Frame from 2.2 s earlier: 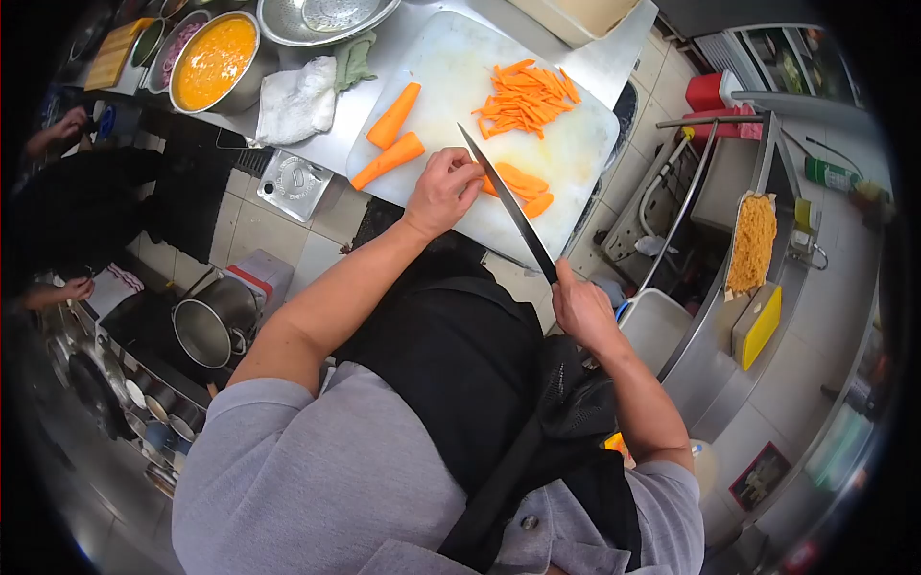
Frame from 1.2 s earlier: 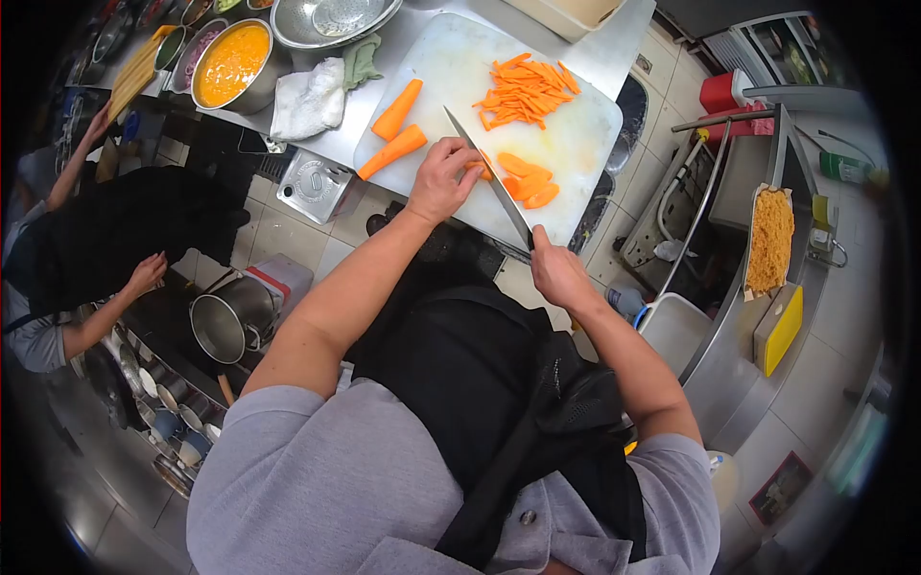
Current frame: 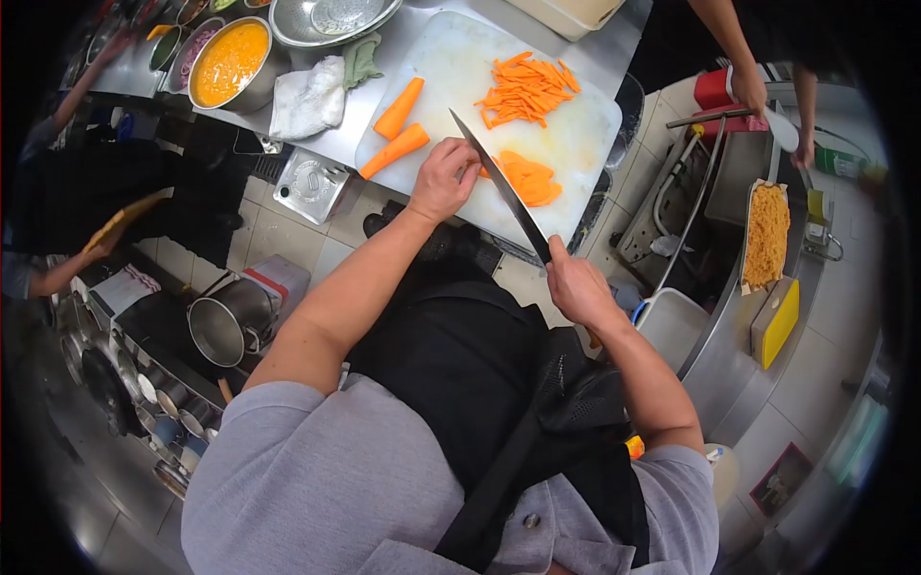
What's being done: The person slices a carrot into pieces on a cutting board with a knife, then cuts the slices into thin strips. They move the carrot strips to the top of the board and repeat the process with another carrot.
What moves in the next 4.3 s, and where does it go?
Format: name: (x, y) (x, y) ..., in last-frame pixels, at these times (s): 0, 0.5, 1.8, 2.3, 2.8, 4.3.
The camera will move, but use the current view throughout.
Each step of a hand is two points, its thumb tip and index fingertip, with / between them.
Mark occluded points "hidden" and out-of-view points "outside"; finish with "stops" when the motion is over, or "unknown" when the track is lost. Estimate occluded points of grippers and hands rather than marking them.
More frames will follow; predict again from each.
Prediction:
large chef's knife: (517, 206) (511, 197) (551, 210) (571, 215) (590, 231) (550, 216)
pile of oval carrot slices: (530, 180) (530, 180) (530, 180) (526, 185) (546, 196) (483, 169)
left hand: (476, 164)/(474, 158) (473, 163)/(475, 157) (477, 169)/(489, 151) (491, 176)/(507, 146) (520, 209)/(536, 183) (465, 180)/(460, 148)
right hand: (552, 265)/(558, 254) (543, 251)/(551, 240) (568, 263)/(575, 259) (581, 267)/(586, 259) (591, 280)/(594, 270) (580, 276)/(576, 246)

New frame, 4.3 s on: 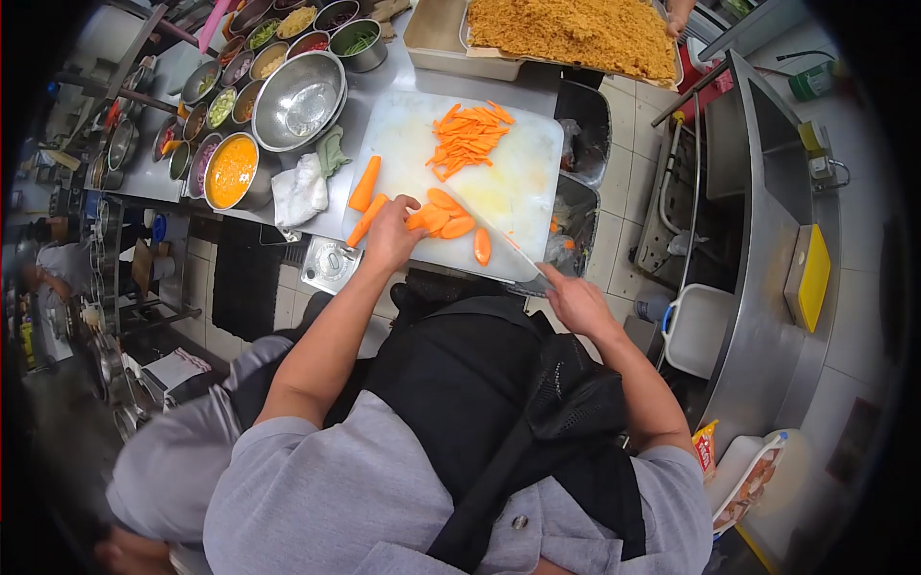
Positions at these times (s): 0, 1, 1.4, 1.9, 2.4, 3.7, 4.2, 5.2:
large chef's knife: (508, 241) (541, 232) (547, 234) (546, 232) (543, 234) (537, 232) (534, 227) (526, 230)
left hand: (427, 230)/(415, 204) (507, 215)/(500, 190) (503, 211)/(499, 196) (502, 210)/(499, 196) (499, 210)/(500, 194) (496, 208)/(497, 197) (493, 204)/(493, 195) (490, 201)/(490, 197)
right hand: (551, 288)/(541, 262) (578, 283)/(578, 272) (601, 284)/(597, 272) (598, 283)/(593, 272) (592, 284)/(587, 271) (582, 277)/(577, 263) (573, 269)/(574, 257) (562, 272)/(567, 260)

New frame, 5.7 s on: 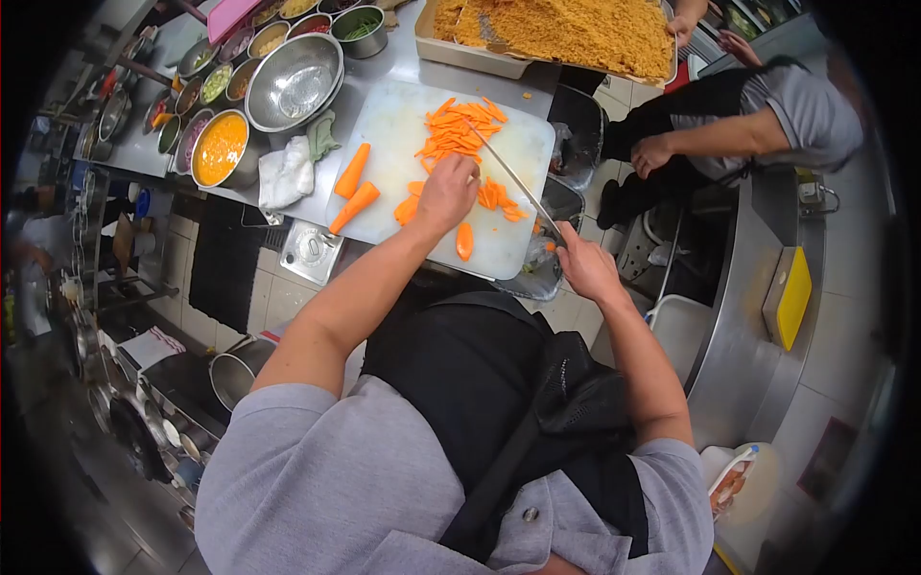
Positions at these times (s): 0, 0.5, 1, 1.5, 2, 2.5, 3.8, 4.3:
large chef's knife: (531, 197) (556, 187) (504, 165) (596, 249) (557, 261) (547, 259) (542, 267) (560, 244)
pile of oval carrot slices: (409, 204) (409, 204) (409, 204) (409, 204) (433, 210) (432, 209) (430, 207) (419, 206)
small bunch of cut carrot: (498, 198) (464, 144) (443, 156) (443, 156) (443, 156) (443, 156) hidden hidden
small bunch of cut carrot: hidden hidden hidden hidden hidden hidden (412, 186) (492, 198)
left hand: (475, 179)/(475, 171) (479, 165)/(488, 158) (525, 221)/(539, 187) (427, 180)/(432, 140) (416, 216)/(433, 182) (414, 212)/(418, 188) (406, 185)/(409, 176) (486, 198)/(481, 186)
right hand: (562, 248)/(564, 231) (576, 239)/(578, 208) (554, 226)/(548, 191) (615, 320)/(621, 282) (576, 326)/(581, 287) (565, 324)/(572, 284) (559, 310)/(560, 277) (574, 297)/(578, 273)

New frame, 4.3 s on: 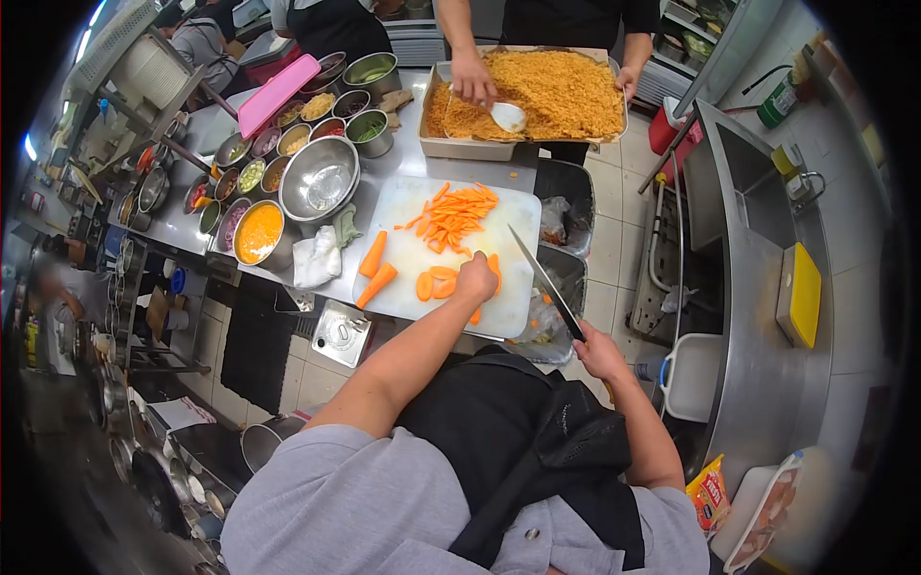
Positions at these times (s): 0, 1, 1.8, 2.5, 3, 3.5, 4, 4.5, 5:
large chef's knife: (555, 298) (556, 308) (549, 306) (545, 303) (536, 311) (534, 310) (526, 301) stops
small bunch of cut carrot: (492, 267) (485, 285) (487, 279) (487, 279) (496, 282) stops
left hand: (487, 268)/(482, 259) (490, 280)/(487, 264) (473, 307)/(473, 297) (456, 298)/(462, 281) (496, 292)/(489, 266) (490, 291)/(487, 273) (494, 288)/(496, 277) stops

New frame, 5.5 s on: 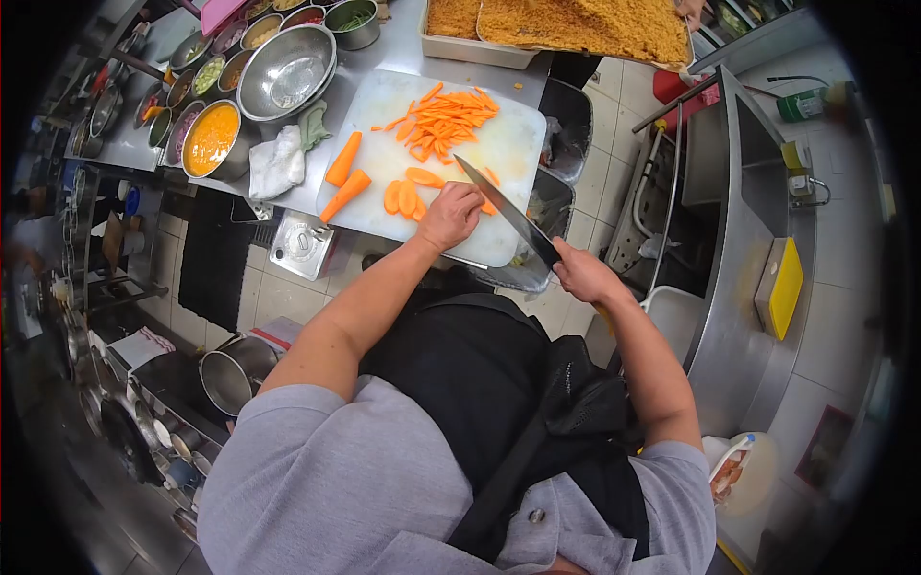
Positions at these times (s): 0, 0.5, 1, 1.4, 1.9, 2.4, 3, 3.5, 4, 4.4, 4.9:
large chef's knife: (522, 226) (515, 229) (510, 224) (521, 234) (516, 224) (511, 224) (508, 229) (515, 210) (552, 218) (549, 264) (540, 216)
small bunch of cut carrot: (486, 203) (485, 195) (483, 189) (483, 190) (487, 187) (489, 192) (488, 189) (496, 181) stops
left hand: (478, 204)/(483, 196) (477, 203)/(481, 195) (475, 205)/(479, 199) (474, 204)/(478, 199) (475, 203)/(477, 199) (474, 201)/(476, 198) (467, 201)/(469, 197) (475, 197)/(478, 189) (483, 169)/(495, 153) (428, 124)/(429, 96) (420, 200)/(404, 169)
right hand: (556, 265)/(556, 249) (558, 275)/(554, 263) (555, 267)/(550, 253) (566, 278)/(564, 266) (563, 268)/(561, 254) (553, 266)/(555, 253) (537, 271)/(541, 256) (539, 258)/(534, 236) (581, 258)/(584, 224) (591, 307)/(595, 301) (578, 252)/(584, 252)

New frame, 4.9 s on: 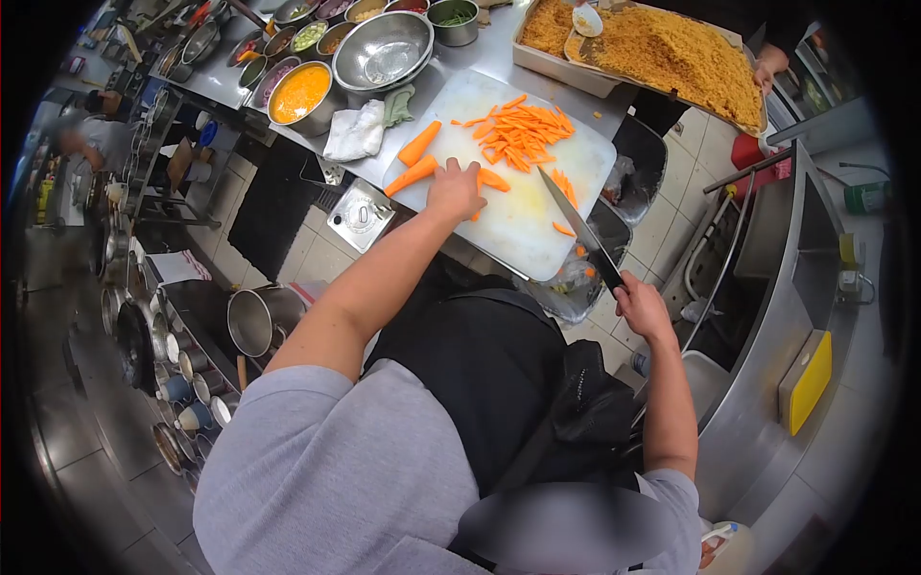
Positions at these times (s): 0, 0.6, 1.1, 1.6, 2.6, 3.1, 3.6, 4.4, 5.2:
large chef's knife: (590, 241) (597, 248) (578, 264) (556, 264) (543, 279) (534, 298) (591, 281) (576, 197) (557, 241)
pile of oval carrot slices: (463, 193) (470, 197) (461, 203) (456, 209) stops
small bunch of cut carrot: (563, 188) (563, 188) (563, 188) (563, 188) (563, 188) (563, 188) (563, 188) (561, 168) (556, 169)
small stack of carrot slices: hidden hidden hidden hidden (490, 203) (484, 201) (484, 200) (518, 221) (521, 222)
left hand: (481, 198)/(473, 166) (464, 198)/(450, 178) (453, 197)/(440, 189) (450, 205)/(437, 192) (493, 173)/(499, 167) (476, 196)/(485, 189) (475, 188)/(484, 184) (507, 222)/(515, 209) (515, 223)/(514, 213)
right hand: (618, 286)/(623, 287) (608, 297)/(610, 299) (591, 314)/(593, 314) (574, 314)/(578, 315) (540, 331)/(545, 332) (527, 352)/(535, 352) (627, 322)/(632, 316) (625, 223)/(617, 211) (603, 285)/(604, 275)

